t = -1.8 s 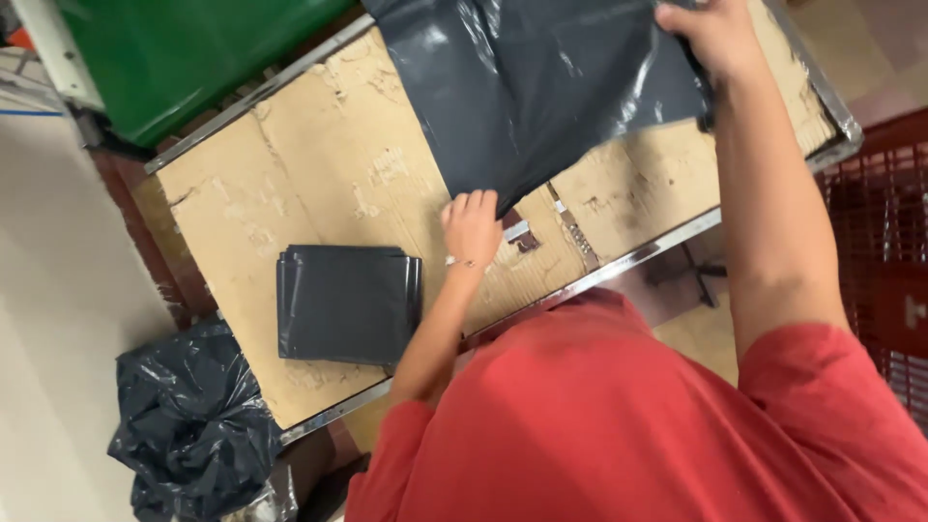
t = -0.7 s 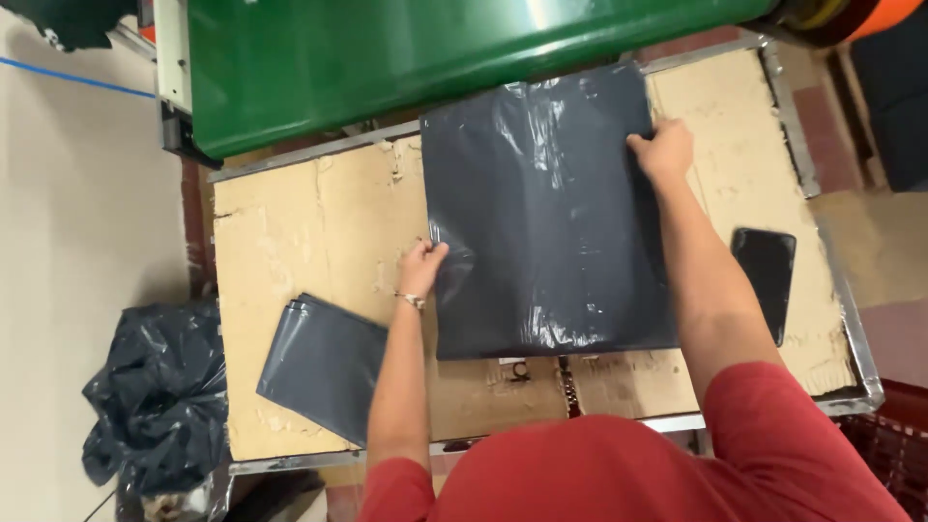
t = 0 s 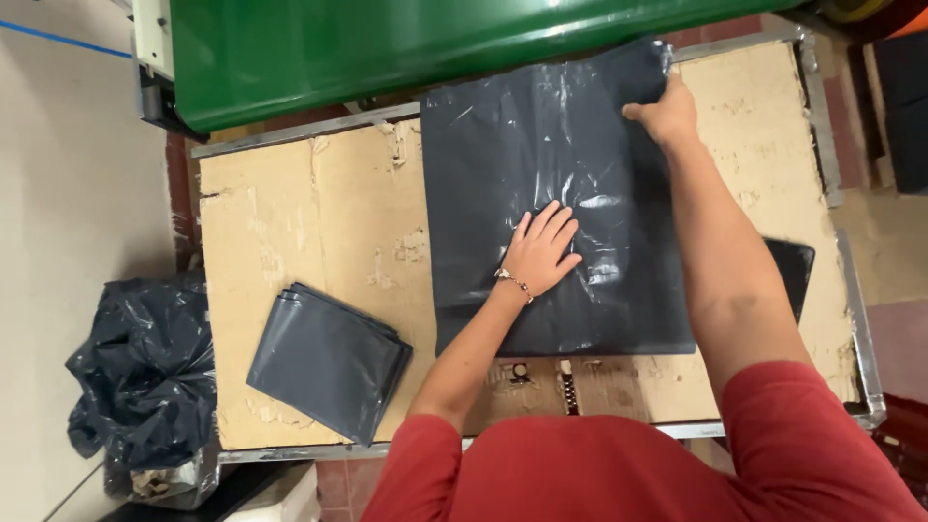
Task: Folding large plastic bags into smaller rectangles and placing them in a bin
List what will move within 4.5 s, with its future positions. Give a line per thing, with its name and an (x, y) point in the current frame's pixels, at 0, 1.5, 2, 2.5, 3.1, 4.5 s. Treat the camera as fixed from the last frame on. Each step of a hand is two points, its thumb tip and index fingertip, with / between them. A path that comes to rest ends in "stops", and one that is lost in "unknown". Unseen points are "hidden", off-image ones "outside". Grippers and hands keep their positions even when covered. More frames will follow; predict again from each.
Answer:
dark gray plastic bag: (554, 203) (587, 326) (646, 306) (605, 378) (326, 346) outside
folded dark gray plastic bags: (329, 361) (329, 361) (329, 361) (329, 361) (329, 361) outside
left hand: (578, 255)/(575, 223) (593, 418)/(583, 405) (589, 276)/(564, 272) (512, 395)/(507, 374) (272, 328)/(259, 329) outside/(396, 506)
right hand: (623, 111)/(651, 82) (571, 412)/(558, 380) (675, 360)/(652, 356) (598, 379)/(607, 390) (365, 380)/(375, 366) outside/(463, 499)

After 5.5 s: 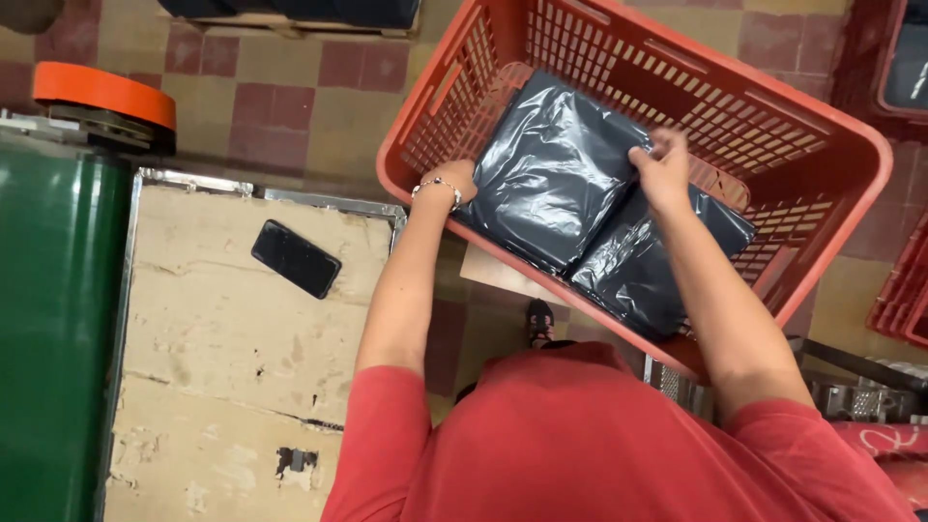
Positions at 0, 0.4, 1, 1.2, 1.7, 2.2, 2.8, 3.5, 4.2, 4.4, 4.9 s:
dark gray plastic bag: (551, 171) (550, 180) (533, 182) (511, 200) (511, 200) hidden hidden hidden hidden hidden hidden
dark gray plastic bag: hidden hidden hidden hidden hidden hidden (71, 302) (264, 318) stops
left hand: (471, 186)/(468, 179) (528, 229)/(505, 217) (514, 209)/(504, 214) (526, 270)/(521, 260) (251, 446)/(254, 438) outside/(137, 521) outside outside outside outside outside
right hand: (629, 148)/(651, 132) (513, 157)/(510, 103) (494, 158)/(492, 100) (468, 143)/(472, 124) (256, 377)/(246, 367) (151, 377)/(155, 376) (102, 352)/(138, 347) outside/(271, 519) outside outside outside

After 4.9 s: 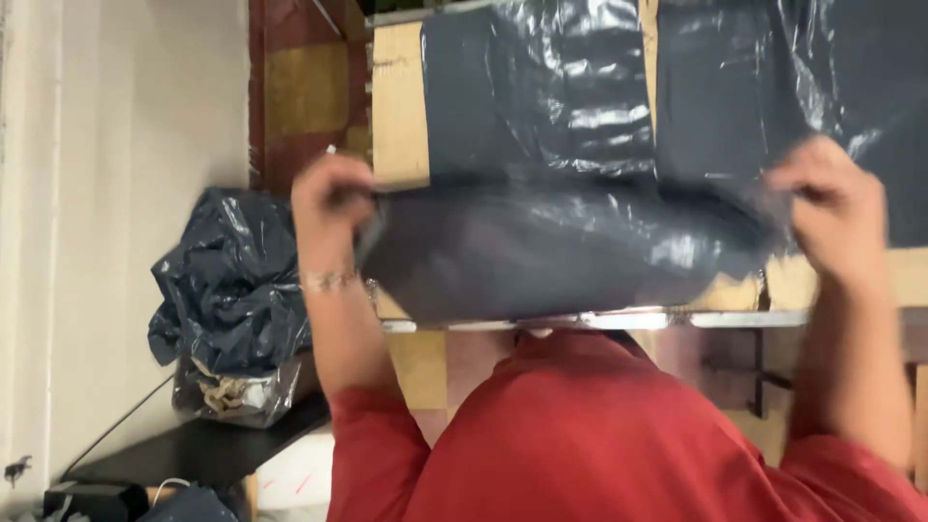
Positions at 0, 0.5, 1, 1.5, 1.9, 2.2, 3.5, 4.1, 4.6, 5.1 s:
dark gray plastic bag: (551, 188) (531, 131) (534, 121) (535, 111) (544, 198) (544, 201) (520, 227) stops
dark gray plastic bag: (790, 101) (790, 101) (790, 101) (790, 101) (790, 101) (790, 101) (790, 101) (781, 137) (793, 164) (774, 201)
left hand: (364, 216)/(369, 183) (431, 139)/(421, 145) (436, 129)/(418, 127) (525, 144)/(531, 121) (419, 155)/(428, 155) (437, 179)/(417, 160) (448, 214)/(439, 211) (675, 216)/(714, 183) (806, 260)/(810, 259) (723, 236)/(702, 187)
right hand: (763, 189)/(767, 186) (605, 63)/(627, 48) (615, 40)/(643, 19) (599, 9)/outside (645, 208)/(644, 211) (666, 237)/(649, 228) (672, 287)/(687, 271) (735, 205)/(752, 205) (866, 337)/(853, 327) outside

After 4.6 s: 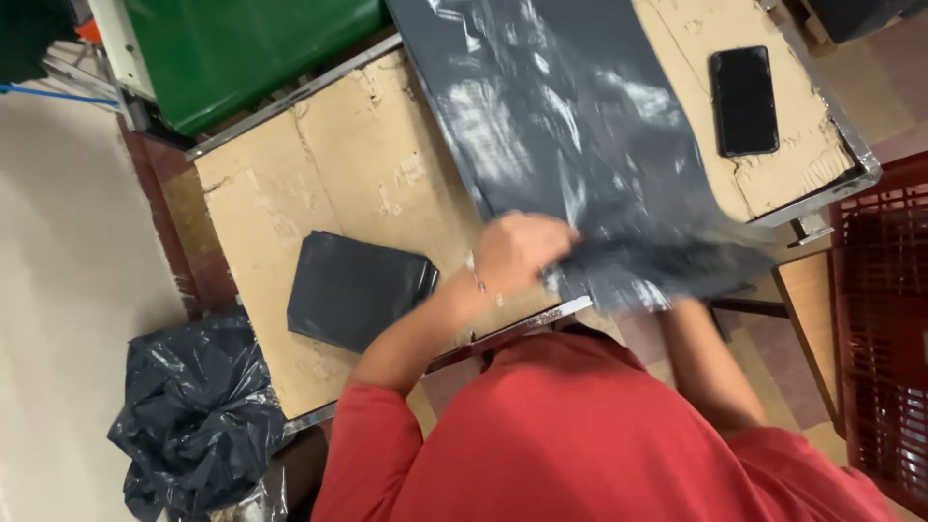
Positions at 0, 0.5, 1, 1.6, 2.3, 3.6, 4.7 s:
dark gray plastic bag: (580, 145) (590, 180) (533, 170) (532, 159) (568, 199) (638, 200) (430, 246)
left hand: (566, 251)/(572, 247) (499, 253)/(473, 216) (425, 109)/(405, 112) (581, 147)/(568, 111) (461, 182)/(455, 176) (575, 157)/(551, 164) (301, 287)/(290, 294)
right hand: (667, 284)/(658, 277) outside/(910, 148) (592, 13)/(621, 19) outside (684, 169)/(679, 165) (673, 220)/(653, 227) (401, 319)/(409, 312)

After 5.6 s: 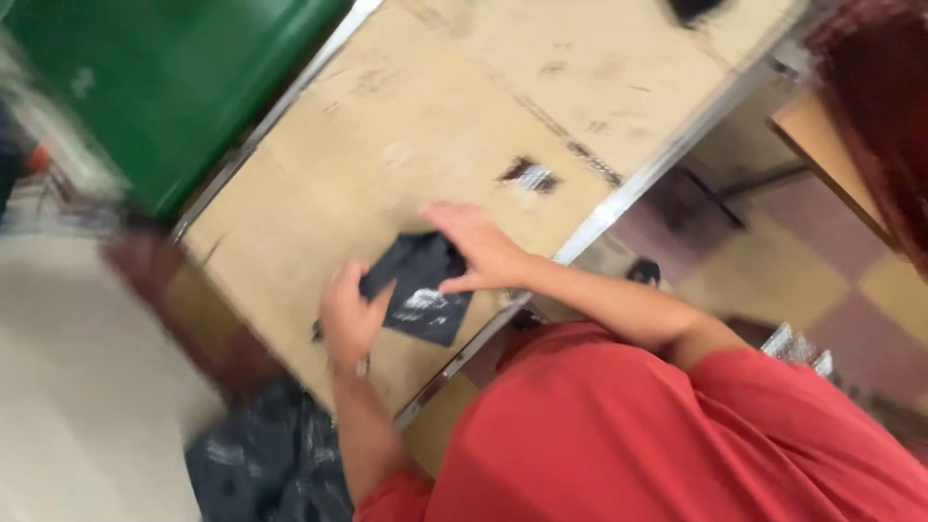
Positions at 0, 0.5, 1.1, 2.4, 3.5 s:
dark gray plastic bag: (413, 297) (852, 144) outside hidden hidden
dark gray plastic bag: (416, 286) (863, 109) outside outside hidden
left hand: (394, 283)/(373, 271) (873, 53)/outside outside outside (548, 302)/(531, 303)
right hand: (440, 298)/(423, 214) (878, 127)/(909, 104) outside outside (554, 132)/(552, 97)

